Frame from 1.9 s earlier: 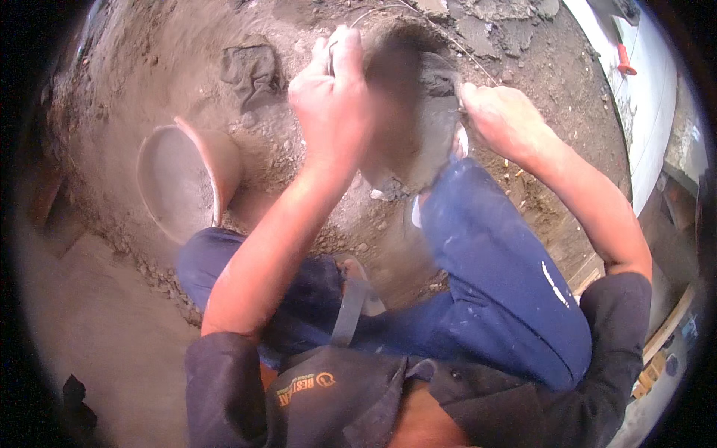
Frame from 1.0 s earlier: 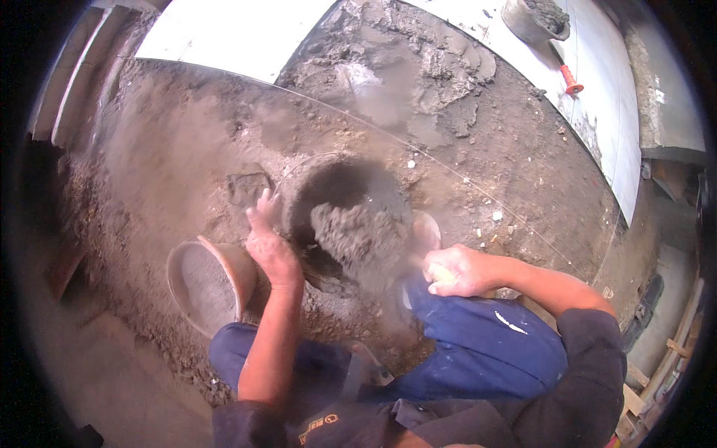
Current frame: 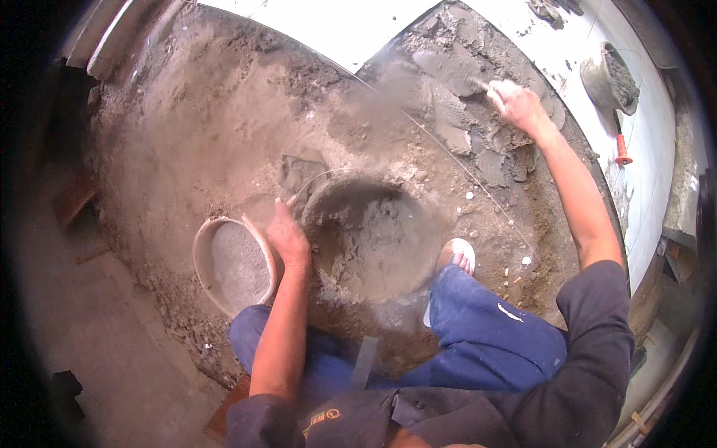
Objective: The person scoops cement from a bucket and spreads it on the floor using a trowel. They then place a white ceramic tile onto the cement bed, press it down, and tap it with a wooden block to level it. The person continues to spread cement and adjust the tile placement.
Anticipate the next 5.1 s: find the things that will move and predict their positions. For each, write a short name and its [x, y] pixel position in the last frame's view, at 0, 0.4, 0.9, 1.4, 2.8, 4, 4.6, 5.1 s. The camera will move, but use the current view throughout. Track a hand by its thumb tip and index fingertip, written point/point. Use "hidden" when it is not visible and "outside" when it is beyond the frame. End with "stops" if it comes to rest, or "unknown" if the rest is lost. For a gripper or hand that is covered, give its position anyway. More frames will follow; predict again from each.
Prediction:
metal trowel with pale handle: [462, 75] [459, 65] [426, 88] [432, 78] [411, 69] [445, 129] [461, 245] [421, 275]
dark bucket of wet cement: [367, 237] [367, 237] [367, 237] [367, 237] [367, 237] [367, 237] [415, 257] [411, 244]
left hand: [278, 200]/[294, 199] [281, 197]/[295, 196] [278, 196]/[291, 196] [281, 198]/[294, 200] [284, 194]/[295, 207] [298, 188]/[311, 193] [395, 230]/[404, 215] [365, 214]/[376, 198]
right hand: [492, 92]/[494, 88] [475, 67]/[472, 78] [449, 93]/[455, 106] [459, 84]/[463, 84] [449, 94]/[455, 80] [481, 145]/[485, 120] [476, 262]/[481, 250] [432, 304]/[438, 295]

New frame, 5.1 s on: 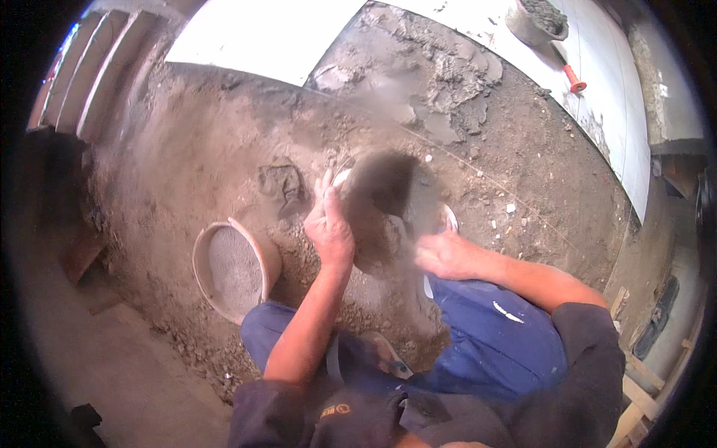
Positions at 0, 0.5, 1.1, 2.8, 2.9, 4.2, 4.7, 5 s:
metal trowel with pale handle: [401, 240] [402, 221] [472, 73] [418, 207] [421, 202] [379, 29] [376, 31] [391, 46]
dark bucket of wet cement: [383, 213] [347, 214] [342, 218] [383, 206] [382, 206] [340, 212] stops
left hand: [328, 189]/[337, 176] [262, 205]/[290, 194] [259, 210]/[281, 210] [331, 182]/[336, 173] [333, 183]/[338, 174] [262, 203]/[279, 205] [262, 210]/[276, 212] [264, 210]/[275, 211]
right hand: [419, 265]/[425, 257] [449, 253]/[449, 246] [476, 110]/[476, 105] [452, 216]/[446, 199] [452, 214]/[448, 198] [366, 52]/[375, 52] [395, 34]/[400, 33] [408, 42]/[405, 50]

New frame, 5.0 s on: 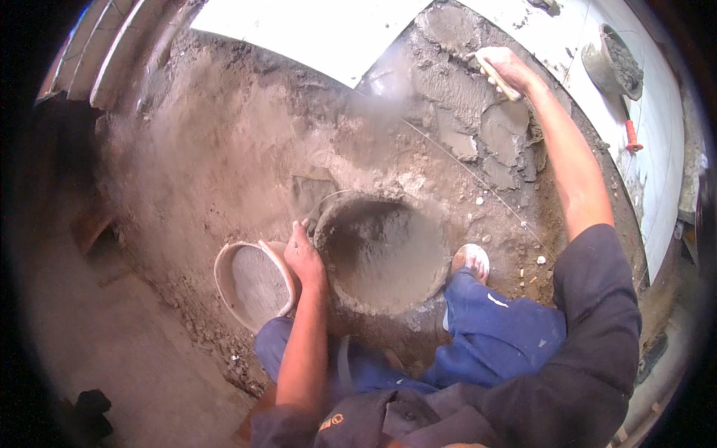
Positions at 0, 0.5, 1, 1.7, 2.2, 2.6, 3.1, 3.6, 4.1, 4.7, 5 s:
metal trowel with pale handle: [465, 56] [438, 98] [447, 73] [486, 70] [454, 30] [464, 30] [443, 28] [439, 32] [425, 63] [445, 55] [462, 24]
right hand: [485, 57]/[479, 64] [467, 109]/[466, 98] [466, 81]/[470, 92] [494, 100]/[497, 99] [466, 43]/[468, 54] [452, 35]/[454, 43] [450, 37]/[453, 49] [447, 36]/[449, 45] [432, 70]/[435, 82] [467, 75]/[470, 76] [476, 36]/[479, 38]

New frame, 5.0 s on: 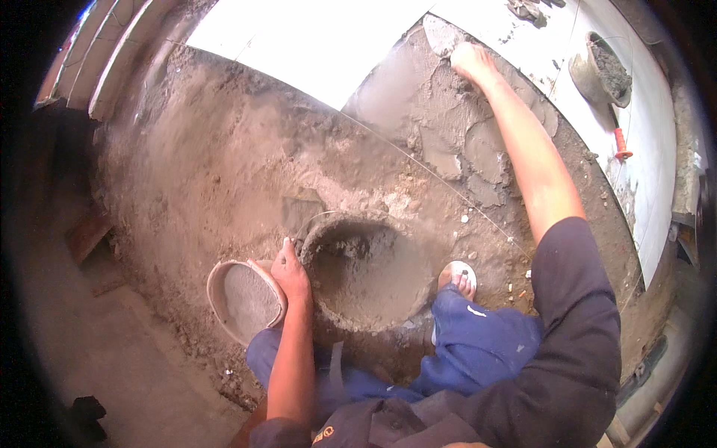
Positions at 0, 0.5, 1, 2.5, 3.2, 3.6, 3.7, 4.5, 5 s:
metal trowel with pale handle: [446, 41] [501, 66] [458, 44] [446, 35] [538, 107] [509, 219] [454, 249] [427, 299] [492, 176]
dark bucket of wet cement: [367, 272] [367, 272] [367, 272] [367, 272] [367, 272] [379, 274] [403, 282] [419, 297] [367, 275]
left hand: [288, 241]/[296, 243] [289, 240]/[296, 241] [288, 240]/[297, 242] [286, 242]/[294, 243] [286, 234]/[297, 236] [311, 236]/[325, 228] [352, 243]/[358, 227] [364, 267]/[373, 247] [278, 249]/[299, 240]
right hand: [460, 54]/[463, 55] [498, 82]/[499, 88] [470, 60]/[472, 64] [455, 44]/[455, 53] [554, 126]/[552, 136] [536, 265]/[540, 248] [487, 289]/[487, 273] [444, 332]/[451, 322] [495, 216]/[495, 215]

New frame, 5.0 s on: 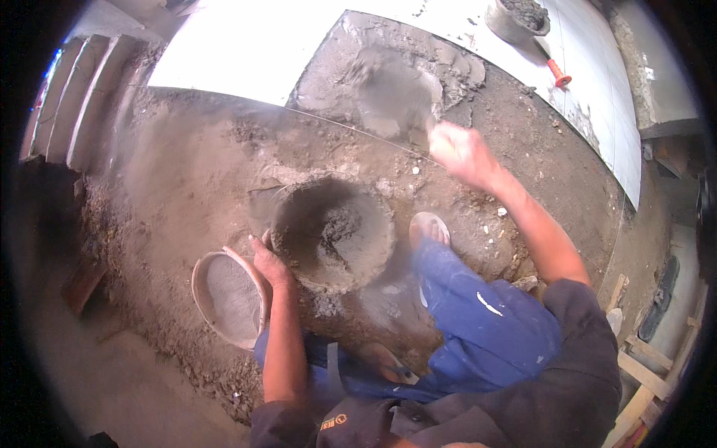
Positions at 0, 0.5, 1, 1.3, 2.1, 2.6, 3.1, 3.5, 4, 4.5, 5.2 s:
metal trowel with pale handle: [421, 114] [393, 75] [462, 114] [458, 147] [467, 128] [457, 148] [457, 134] [422, 124] [456, 145] [489, 140] [469, 138]
left hand: [252, 236]/[272, 228] [257, 235]/[271, 233] [260, 229]/[271, 228] [260, 226]/[273, 226] [266, 223]/[277, 230] [265, 217]/[279, 229] [265, 221]/[282, 234] [263, 224]/[271, 230] [253, 229]/[259, 228] [253, 227]/[262, 227] [268, 229]/[250, 237]
right hand: [435, 148]/[437, 149] [410, 100]/[414, 101] [480, 106]/[478, 119] [483, 149]/[484, 164] [482, 144]/[485, 154] [491, 168]/[494, 166] [475, 139]/[482, 153] [450, 134]/[463, 133] [470, 161]/[475, 160] [495, 162]/[498, 167] [483, 163]/[481, 160]

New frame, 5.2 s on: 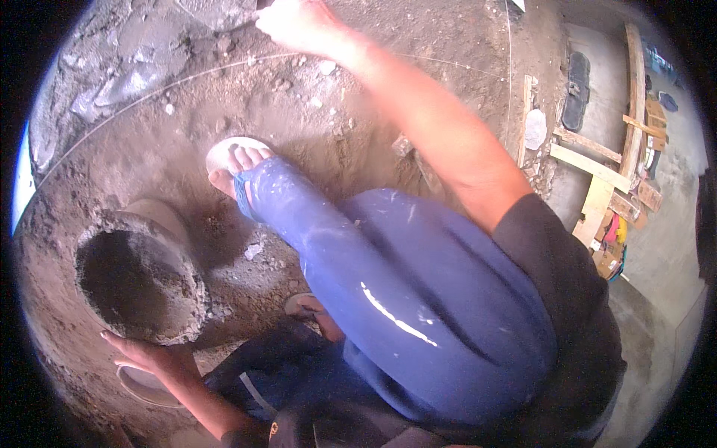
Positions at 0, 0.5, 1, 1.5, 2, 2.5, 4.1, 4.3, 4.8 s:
metal trowel with pale handle: [230, 11] [233, 14] [238, 18] [238, 18] [210, 26] outside hidden outside [115, 7]
left hand: [112, 327]/[117, 332] [108, 320]/[118, 336] [109, 320]/[119, 305] [114, 317]/[122, 295] [112, 314]/[126, 294] [115, 312]/[129, 294] [115, 313]/[126, 292] [111, 305]/[123, 284] [112, 306]/[124, 288]
right hand: [267, 27]/[264, 25] [291, 19]/[294, 2] [255, 112]/[243, 97] [263, 40]/[272, 18] [278, 13]/[280, 4] outside unknown

